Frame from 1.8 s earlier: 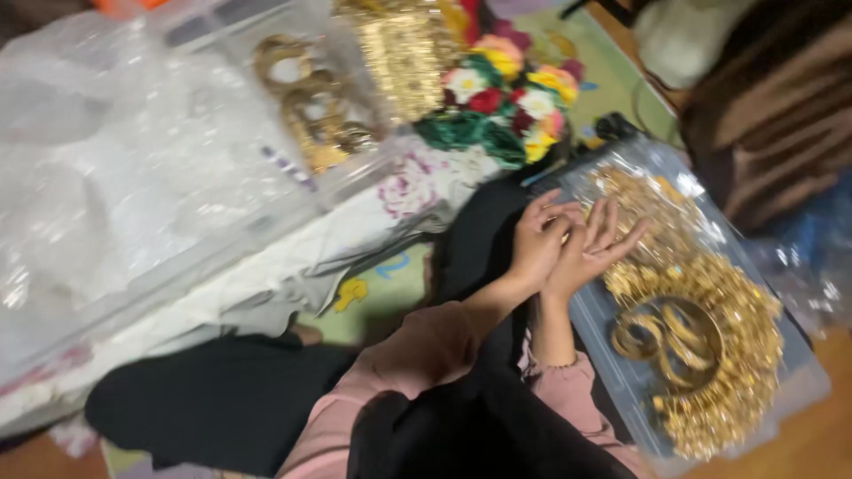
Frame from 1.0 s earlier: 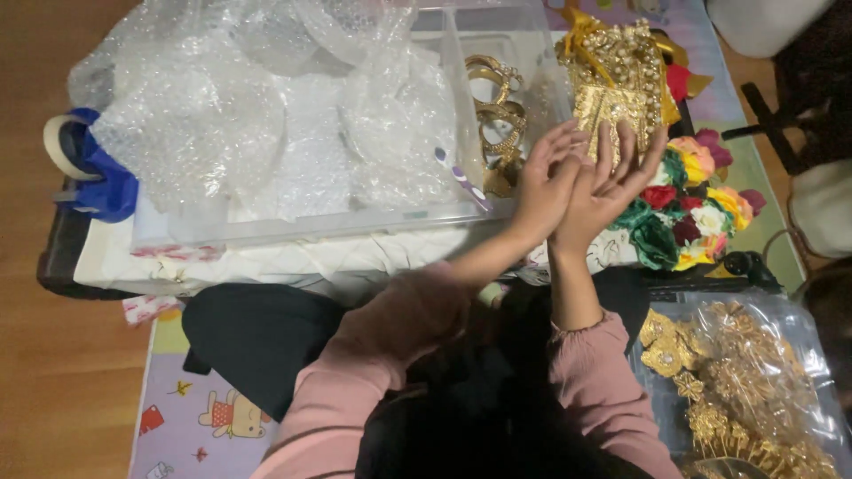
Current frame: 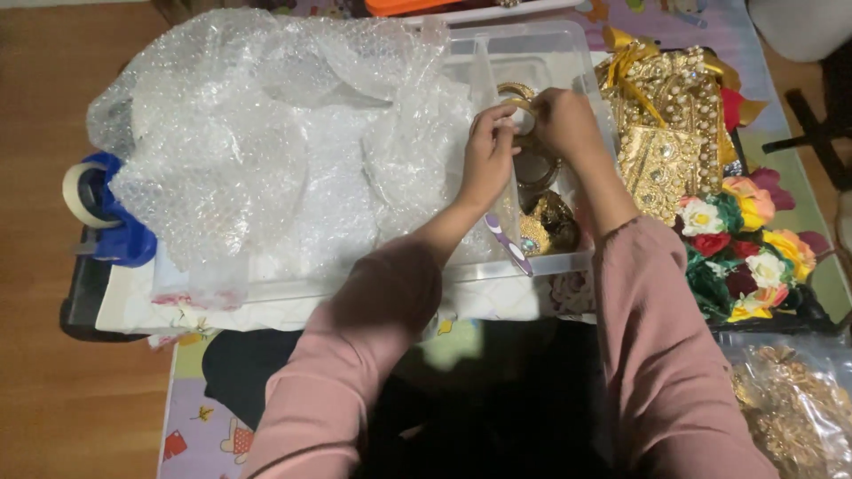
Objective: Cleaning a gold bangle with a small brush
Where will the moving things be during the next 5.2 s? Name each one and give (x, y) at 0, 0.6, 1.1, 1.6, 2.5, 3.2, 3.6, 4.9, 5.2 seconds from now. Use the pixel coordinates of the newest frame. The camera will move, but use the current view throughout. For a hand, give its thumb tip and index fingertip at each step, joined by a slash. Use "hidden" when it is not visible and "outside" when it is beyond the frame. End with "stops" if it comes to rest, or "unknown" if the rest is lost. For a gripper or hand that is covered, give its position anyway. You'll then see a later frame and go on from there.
wide textured gold bangle: (519, 116) (516, 118) (512, 119) (516, 90) (466, 116) (471, 136) (475, 130) (475, 125) (488, 132)
purple and white toothbrush: (509, 245) (509, 245) (509, 245) (509, 245) (509, 245) (515, 188) (539, 147) (566, 133) (555, 155)
left hand: (507, 123)/(514, 110) (492, 125)/(495, 107) (487, 123)/(492, 110) (492, 121)/(483, 105) (462, 109)/(458, 83) (468, 131)/(465, 99) (470, 126)/(473, 89) (496, 137)/(472, 87) (507, 155)/(489, 92)
right hand: (541, 118)/(535, 106) (512, 144)/(512, 144) (508, 134)/(507, 143) (542, 90)/(530, 94) (481, 249)/(496, 240) (508, 167)/(507, 182) (545, 143)/(524, 130) (566, 130)/(548, 131) (558, 127)/(559, 176)

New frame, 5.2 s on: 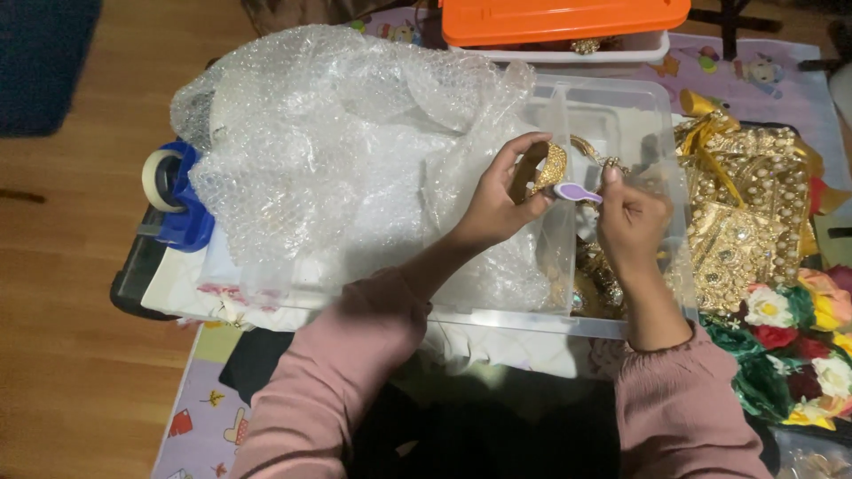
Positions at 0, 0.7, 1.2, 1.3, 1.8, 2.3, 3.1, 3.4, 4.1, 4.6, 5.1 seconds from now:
wide textured gold bangle: (541, 170) (544, 185) (531, 181) (532, 181) (539, 186) (538, 196) (551, 186) (547, 189) (541, 180) (533, 179) (537, 186)
purple and white toothbrush: (604, 200) (602, 210) (607, 189) (613, 201) (603, 221) (610, 200) (624, 193) (617, 196) (616, 206) (607, 194) (608, 194)
left hand: (558, 197)/(548, 131) (562, 213)/(552, 149) (546, 208)/(547, 144) (544, 208)/(547, 144) (546, 221)/(550, 150) (553, 227)/(558, 158) (568, 220)/(566, 151) (568, 218)/(566, 153) (564, 204)/(555, 144) (555, 202)/(552, 145) (558, 211)/(558, 154)
right hand: (611, 172)/(604, 221) (623, 176)/(598, 209) (622, 157)/(619, 206) (625, 164)/(619, 208) (616, 176)/(612, 221) (624, 167)/(603, 202) (636, 164)/(609, 202) (630, 169)/(604, 206) (624, 169)/(607, 211) (626, 160)/(608, 213) (611, 162)/(602, 213)

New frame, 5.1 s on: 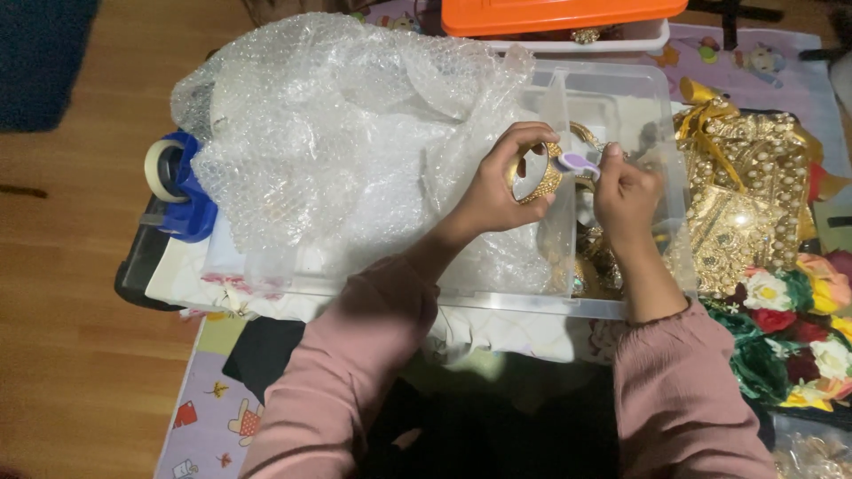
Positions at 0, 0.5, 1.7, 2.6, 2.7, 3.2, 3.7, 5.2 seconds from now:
wide textured gold bangle: (534, 170) (533, 171) (526, 154) (539, 168) (537, 168) (540, 176) (536, 169) (527, 180)
purple and white toothbrush: (603, 173) (605, 185) (607, 156) (604, 180) (606, 180) (603, 183) (599, 193) (590, 178)
left hand: (555, 195)/(554, 138) (553, 196)/(551, 135) (552, 168)/(526, 117) (552, 200)/(559, 137) (548, 201)/(555, 139) (554, 205)/(558, 140) (546, 204)/(553, 134) (540, 207)/(541, 145)
right hand: (609, 147)/(601, 199) (612, 158)/(603, 200) (620, 152)/(589, 146) (613, 153)/(606, 208) (619, 153)/(607, 206) (607, 154)/(610, 204) (613, 156)/(618, 203) (597, 150)/(600, 200)

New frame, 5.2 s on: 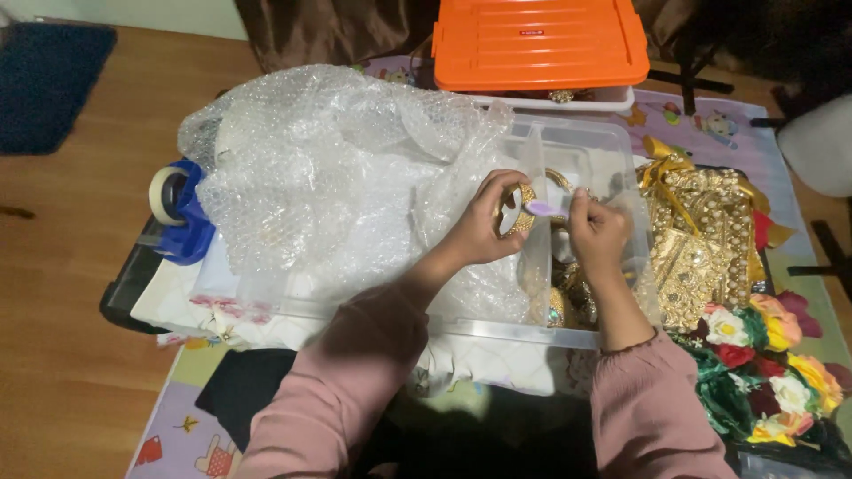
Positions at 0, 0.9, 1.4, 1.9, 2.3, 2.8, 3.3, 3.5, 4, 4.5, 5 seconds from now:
purple and white toothbrush: (571, 214) (571, 224) (582, 217) (571, 213) (588, 219) (573, 221) (569, 227) (582, 215) (572, 221) (583, 217) (573, 224)
left hand: (527, 235)/(528, 181) (522, 244)/(532, 191) (519, 240)/(527, 189) (518, 240)/(521, 186) (525, 248)/(527, 192) (529, 239)/(528, 182) (529, 238)/(527, 181) (525, 238)/(526, 183) (526, 244)/(533, 187) (520, 246)/(531, 186) (525, 258)/(541, 195)
right hand: (576, 190)/(580, 234) (572, 197)/(575, 228) (582, 186)/(587, 227) (573, 190)/(574, 228) (589, 196)/(584, 227) (584, 195)/(582, 229) (575, 201)/(581, 234) (589, 192)/(590, 226) (584, 197)/(586, 233) (594, 196)/(589, 226) (583, 203)/(568, 232)

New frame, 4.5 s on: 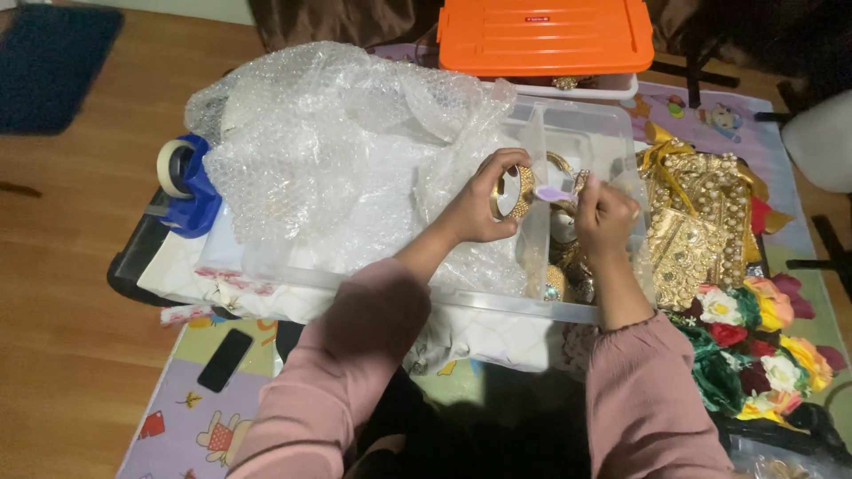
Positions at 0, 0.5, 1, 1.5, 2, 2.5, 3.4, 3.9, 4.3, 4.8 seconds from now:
wide textured gold bangle: (513, 193) (520, 199) (519, 198) (525, 191) (531, 190) (527, 191) (524, 186) (520, 189) stops
purple and white toothbrush: (580, 198) (570, 205) (574, 208) (576, 210) (583, 219) (592, 204) (575, 210) (589, 197) (583, 202) (584, 191)
left hand: (518, 223)/(531, 163) (523, 234)/(541, 171) (529, 231)/(540, 170) (541, 224)/(539, 156) (547, 224)/(543, 149) (545, 224)/(538, 151) (543, 226)/(537, 151) (538, 224)/(530, 152) stops
right hand: (592, 177)/(587, 208) (581, 184)/(565, 214) (590, 187)/(573, 216) (590, 189)/(576, 211) (600, 191)/(586, 221) (605, 182)/(591, 208) (592, 184)/(587, 215) (609, 179)/(600, 210) (600, 181)/(594, 212) (603, 175)/(598, 208)

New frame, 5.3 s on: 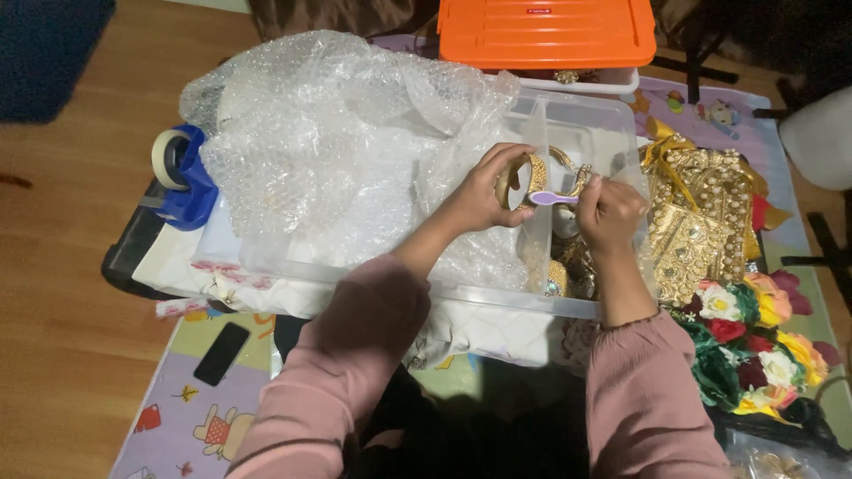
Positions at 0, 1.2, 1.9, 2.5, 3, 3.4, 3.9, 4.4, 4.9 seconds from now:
purple and white toothbrush: (580, 200) (584, 201) (592, 198) (588, 197) (578, 208) (586, 200) (571, 206) (575, 199) (566, 211)
left hand: (539, 218)/(536, 147) (541, 219)/(538, 149) (542, 225)/(548, 159) (539, 219)/(542, 157) (537, 221)/(542, 159) (536, 218)/(539, 156) (539, 217)/(539, 154) (534, 224)/(543, 165) (531, 225)/(540, 164)
right hand: (595, 177)/(588, 207) (601, 180)/(585, 208) (607, 177)/(590, 206) (605, 178)/(595, 209) (595, 181)/(590, 214) (601, 177)/(597, 208) (583, 182)/(582, 216) (586, 179)/(584, 215) (578, 182)/(579, 220)

